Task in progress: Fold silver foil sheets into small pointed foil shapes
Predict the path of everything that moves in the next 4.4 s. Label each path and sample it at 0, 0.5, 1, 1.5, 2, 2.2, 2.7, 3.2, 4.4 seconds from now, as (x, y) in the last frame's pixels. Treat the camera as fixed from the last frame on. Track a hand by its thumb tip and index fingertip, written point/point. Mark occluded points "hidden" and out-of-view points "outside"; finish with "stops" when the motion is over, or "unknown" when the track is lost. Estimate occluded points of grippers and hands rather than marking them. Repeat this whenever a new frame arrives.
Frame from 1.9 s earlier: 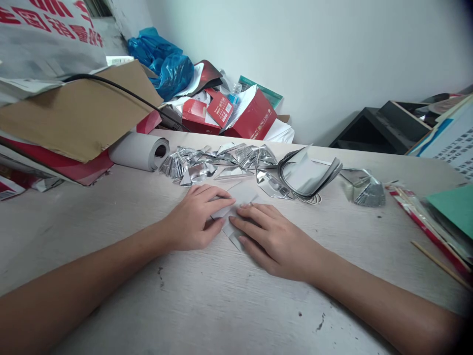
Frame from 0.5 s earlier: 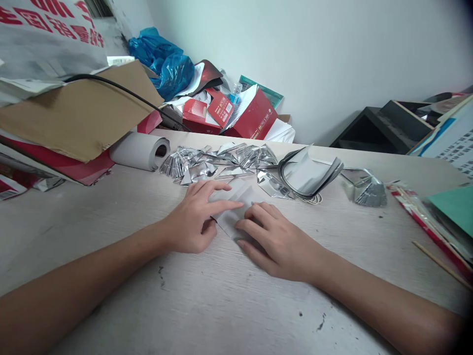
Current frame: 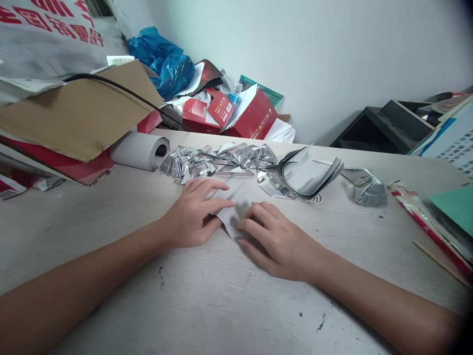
white-backed foil sheet: (236, 209) (235, 213) (232, 217) (234, 216) (235, 221) (235, 215) (240, 200) (240, 204) (236, 199)
left hand: (218, 212)/(234, 206) (213, 214)/(238, 208) (221, 215)/(241, 206) (217, 212)/(240, 204) (220, 208)/(241, 197) (213, 204)/(233, 183) (218, 198)/(217, 172) (224, 200)/(227, 183) (219, 194)/(221, 182)
right hand: (244, 242)/(241, 232) (244, 245)/(235, 235) (245, 250)/(232, 242) (248, 234)/(238, 229) (254, 211)/(252, 196) (256, 207)/(254, 197) (258, 201)/(257, 192) (257, 200)/(255, 194) (261, 206)/(253, 197)

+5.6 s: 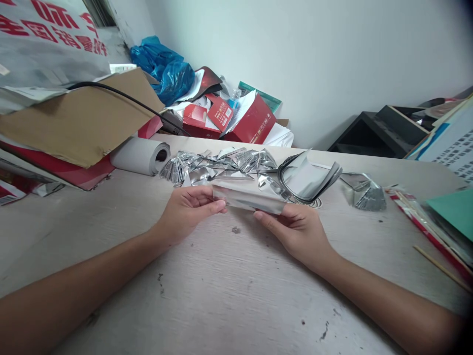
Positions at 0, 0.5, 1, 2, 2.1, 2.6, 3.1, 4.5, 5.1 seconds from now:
white-backed foil sheet: (246, 199) (241, 200) (241, 211) (241, 208) (240, 209) (240, 208) (240, 209) (242, 204) (242, 206)
left hand: (225, 204)/(225, 199) (222, 205)/(223, 200) (214, 199)/(222, 201) (224, 198)/(225, 200) (225, 200)/(226, 202) (230, 212)/(230, 197) (230, 210)/(228, 198) stops
right hand: (255, 214)/(252, 220) (259, 207)/(252, 208) (272, 212)/(256, 206) (260, 205)/(253, 203) (258, 206)/(252, 202) (251, 214)/(248, 201) (251, 212)/(249, 203) (253, 211)/(249, 203) (256, 211)/(251, 196)

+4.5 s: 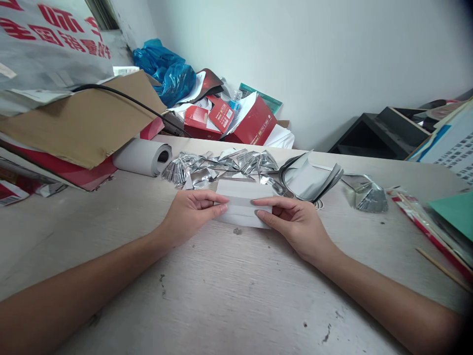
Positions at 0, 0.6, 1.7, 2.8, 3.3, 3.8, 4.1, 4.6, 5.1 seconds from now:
white-backed foil sheet: (243, 205) (244, 208) (243, 216) (246, 208) (245, 204) (240, 209) (238, 211) (234, 216) (238, 212)
left hand: (230, 208)/(229, 200) (230, 209)/(230, 192) (228, 205)/(227, 194) (224, 206)/(226, 182) (227, 204)/(225, 184) (225, 204)/(219, 179) (219, 208)/(217, 176) (215, 209)/(227, 194) (220, 223)/(234, 221)
right hand: (255, 212)/(251, 204) (257, 212)/(252, 197) (257, 210)/(252, 197) (264, 207)/(261, 197) (260, 207)/(258, 192) (256, 212)/(254, 191) (258, 218)/(250, 191) (258, 224)/(242, 215) (257, 232)/(242, 225)

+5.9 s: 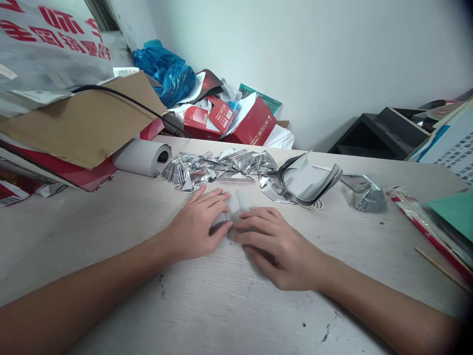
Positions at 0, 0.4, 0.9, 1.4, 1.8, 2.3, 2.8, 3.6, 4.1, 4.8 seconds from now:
white-backed foil sheet: (236, 212) (237, 214) (237, 214) (237, 212) (235, 214) (235, 214) (238, 213) (235, 229) (237, 227) (245, 235)
left hand: (226, 222)/(230, 213) (226, 218)/(235, 211) (224, 222)/(236, 211) (220, 221)/(238, 189) (219, 218)/(238, 193) (222, 233)/(244, 201) (224, 227)/(241, 211) (210, 221)/(233, 211) (219, 219)/(232, 213) (219, 229)/(242, 221)
right hand: (250, 248)/(234, 243) (247, 243)/(237, 235) (248, 241)/(239, 233) (251, 248)/(229, 231) (250, 247)/(229, 231) (248, 244)/(233, 224) (249, 238)/(235, 222) (254, 248)/(234, 237) (255, 225)/(242, 210) (254, 211)/(248, 202)

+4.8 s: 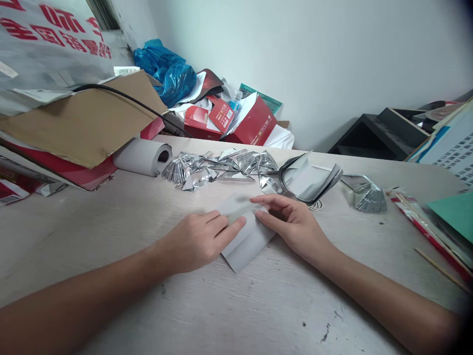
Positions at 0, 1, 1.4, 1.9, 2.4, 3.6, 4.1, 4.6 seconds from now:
white-backed foil sheet: (245, 235) (243, 229) (243, 224) (244, 218) (244, 219) (242, 225) (242, 225) (240, 220)
left hand: (220, 228)/(242, 221) (222, 236)/(243, 230) (228, 230)/(240, 228) (231, 237)/(240, 231) (239, 245)/(247, 217) (236, 245)/(239, 228) (235, 244)/(239, 231) (231, 237)/(232, 238)
right hand: (255, 211)/(248, 201) (253, 225)/(243, 205) (241, 250)/(236, 223) (248, 244)/(245, 236) (251, 242)/(250, 237) (255, 232)/(245, 222) (255, 232)/(245, 222) (256, 233)/(241, 217)

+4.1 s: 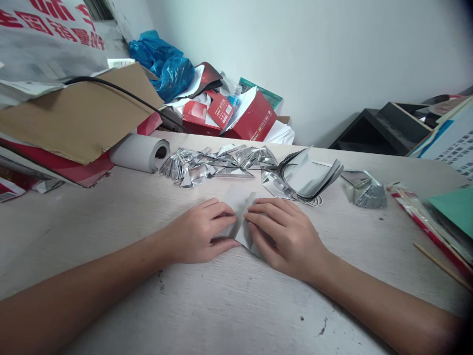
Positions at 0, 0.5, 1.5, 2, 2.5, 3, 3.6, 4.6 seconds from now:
white-backed foil sheet: (241, 221) (239, 217) (245, 233) (237, 234) (238, 231) (237, 234) (235, 234) (239, 233)
left hand: (234, 241)/(238, 227) (229, 233)/(231, 234) (216, 227)/(228, 225) (213, 224)/(234, 219) (214, 218)/(243, 206) (218, 226)/(238, 213) (240, 264)/(236, 230) (224, 212)/(236, 209)
right hand: (254, 228)/(244, 218) (255, 229)/(240, 214) (265, 226)/(248, 202) (255, 222)/(241, 209) (256, 216)/(245, 199) (245, 231)/(235, 202) (246, 230)/(235, 203) (260, 228)/(232, 206)

